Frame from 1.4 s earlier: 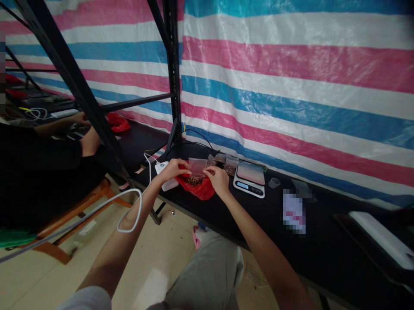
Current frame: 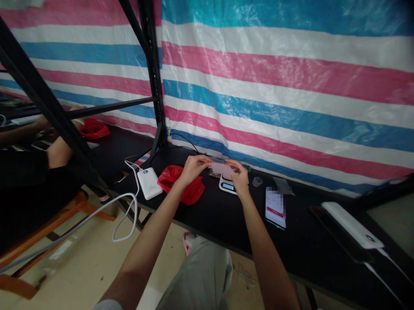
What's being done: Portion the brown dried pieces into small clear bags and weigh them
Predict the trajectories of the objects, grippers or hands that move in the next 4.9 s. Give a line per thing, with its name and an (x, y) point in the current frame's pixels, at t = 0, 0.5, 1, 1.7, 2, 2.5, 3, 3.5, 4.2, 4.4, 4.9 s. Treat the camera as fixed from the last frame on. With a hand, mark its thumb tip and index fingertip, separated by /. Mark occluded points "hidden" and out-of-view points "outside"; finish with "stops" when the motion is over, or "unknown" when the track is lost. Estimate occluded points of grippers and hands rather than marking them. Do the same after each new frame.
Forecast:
small clear zip bag: (221, 170) (235, 176) (232, 180) (231, 180) (232, 179) (233, 180) (231, 183) (229, 184) (231, 184) stops
left hand: (210, 163)/(212, 163) (227, 171)/(229, 172) (224, 172)/(228, 171) (223, 173)/(226, 174) (224, 173)/(226, 175) (227, 174)/(228, 174) (225, 175)/(228, 175) (223, 175)/(227, 175) (227, 176)/(229, 177) stops
right hand: (228, 168)/(225, 162) (245, 177)/(242, 175) (241, 179)/(238, 177) (240, 178)/(238, 178) (240, 178)/(238, 179) (241, 178)/(239, 178) (238, 179)/(236, 177) (236, 178)/(234, 179) (236, 179)/(234, 178) (234, 180)/(233, 179) (238, 182)/(233, 179)

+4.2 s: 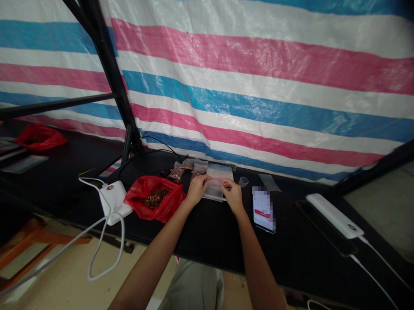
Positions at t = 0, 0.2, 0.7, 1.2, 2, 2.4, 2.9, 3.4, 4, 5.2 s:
small clear zip bag: (215, 189) (215, 191) (217, 191) (216, 191) (216, 189) (217, 187) (217, 184) (218, 183) (218, 182) (276, 171)
left hand: (210, 181)/(212, 182) (210, 183)/(214, 183) (211, 184)/(215, 184) (211, 185)/(214, 185) (211, 184)/(215, 183) (210, 181)/(212, 179) (208, 180)/(212, 180) (208, 178)/(212, 180) (210, 179)/(210, 187) (196, 174)/(194, 170)
right hand: (220, 184)/(218, 182) (217, 185)/(217, 183) (222, 186)/(217, 184) (221, 186)/(217, 184) (219, 184)/(218, 183) (224, 182)/(222, 181) (225, 182)/(223, 181) (227, 181)/(224, 180) (226, 180)/(225, 183) (287, 178)/(288, 178)

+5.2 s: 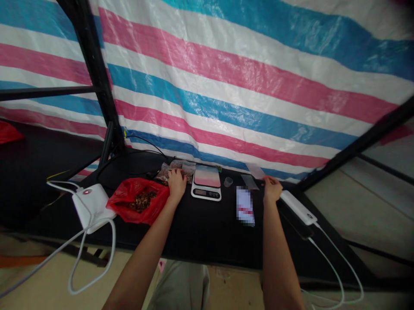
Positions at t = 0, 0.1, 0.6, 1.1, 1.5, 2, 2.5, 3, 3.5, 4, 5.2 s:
small clear zip bag: (256, 171) (256, 178) (250, 181) stops
small clear zip bag: (186, 175) (186, 175) (186, 175) (183, 172) (204, 176) (206, 187) (207, 187) (204, 186) (204, 189) (204, 187) (197, 184)
left hand: (185, 175)/(183, 171) (186, 176)/(183, 170) (187, 177)/(184, 171) (187, 175)/(181, 167) (209, 187)/(200, 168) (210, 188)/(205, 191) (211, 188)/(208, 194) (210, 190)/(208, 193) (209, 186)/(208, 192) (205, 186)/(204, 192) (192, 178)/(195, 181)
right hand: (265, 177)/(265, 178) (264, 181)/(264, 181) (257, 187)/(257, 187) (260, 179)/(265, 176) (207, 174)/(206, 168) (208, 182)/(205, 172) (219, 175)/(220, 173) (206, 183)/(207, 189) (206, 181)/(207, 189) (204, 183)/(207, 189) (208, 182)/(205, 178)

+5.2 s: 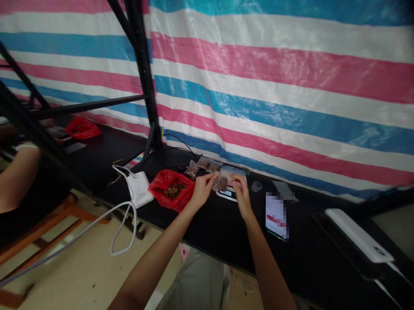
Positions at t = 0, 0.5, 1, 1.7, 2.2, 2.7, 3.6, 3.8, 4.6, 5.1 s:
small clear zip bag: (221, 182) (189, 178) (178, 181) (175, 181) (171, 184) (169, 184) (173, 181) (173, 181) (178, 175) (204, 188)
left hand: (217, 176)/(220, 179) (180, 173)/(184, 176) (160, 185)/(167, 171) (164, 174)/(160, 175) (169, 179)/(172, 173) (166, 171)/(168, 170) (166, 181)/(167, 179) (167, 180)/(166, 178) (172, 180)/(170, 173) (200, 190)/(201, 186)
right hand: (233, 182)/(230, 178) (197, 178)/(197, 174) (184, 179)/(184, 171) (177, 182)/(174, 172) (174, 183)/(172, 175) (179, 178)/(178, 177) (183, 177)/(181, 175) (184, 178)/(181, 176) (185, 177)/(185, 177) (205, 173)/(203, 172)

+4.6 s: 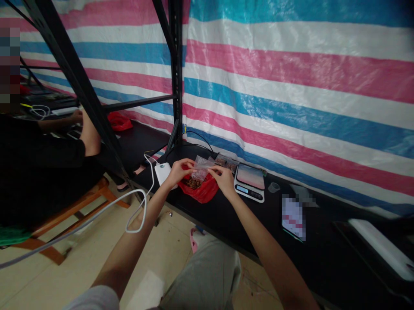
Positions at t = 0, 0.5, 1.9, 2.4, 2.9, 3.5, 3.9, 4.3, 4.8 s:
small clear zip bag: (202, 167) (227, 181) (263, 184) (258, 173) (258, 174) (259, 172) (259, 172) (258, 174) (259, 176)
left hand: (197, 171)/(195, 165) (223, 182)/(223, 179) (256, 182)/(253, 182) (251, 176)/(249, 174) (250, 177)/(249, 179) (250, 176)/(249, 179) (250, 178)/(249, 179) stops
right hand: (209, 170)/(208, 170) (229, 166)/(227, 166) (279, 181)/(276, 179) (261, 183)/(258, 185) (260, 184)/(259, 184) (260, 183)/(259, 185) (261, 182)/(261, 185) (260, 183)/(259, 185) (258, 184)/(256, 185)

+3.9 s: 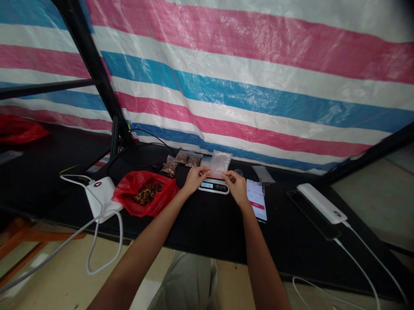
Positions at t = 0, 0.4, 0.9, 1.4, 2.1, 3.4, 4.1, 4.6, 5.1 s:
small clear zip bag: (219, 164) (219, 166) (220, 168) (218, 172) (218, 168) (218, 167) (244, 155) (262, 173) (255, 176)
left hand: (211, 172)/(211, 173) (213, 174)/(212, 177) (213, 174)/(211, 177) (215, 177)/(213, 181) (216, 178)/(216, 180) (214, 173)/(214, 184) (202, 164)/(206, 166) (194, 170)/(196, 162) (190, 174)/(196, 170)
right hand: (223, 175)/(223, 177) (222, 176)/(222, 177) (220, 177)/(220, 178) (218, 178)/(218, 177) (217, 178)/(216, 177) (223, 173)/(221, 176) (248, 168)/(247, 165) (271, 177)/(273, 179) (216, 170)/(212, 165)

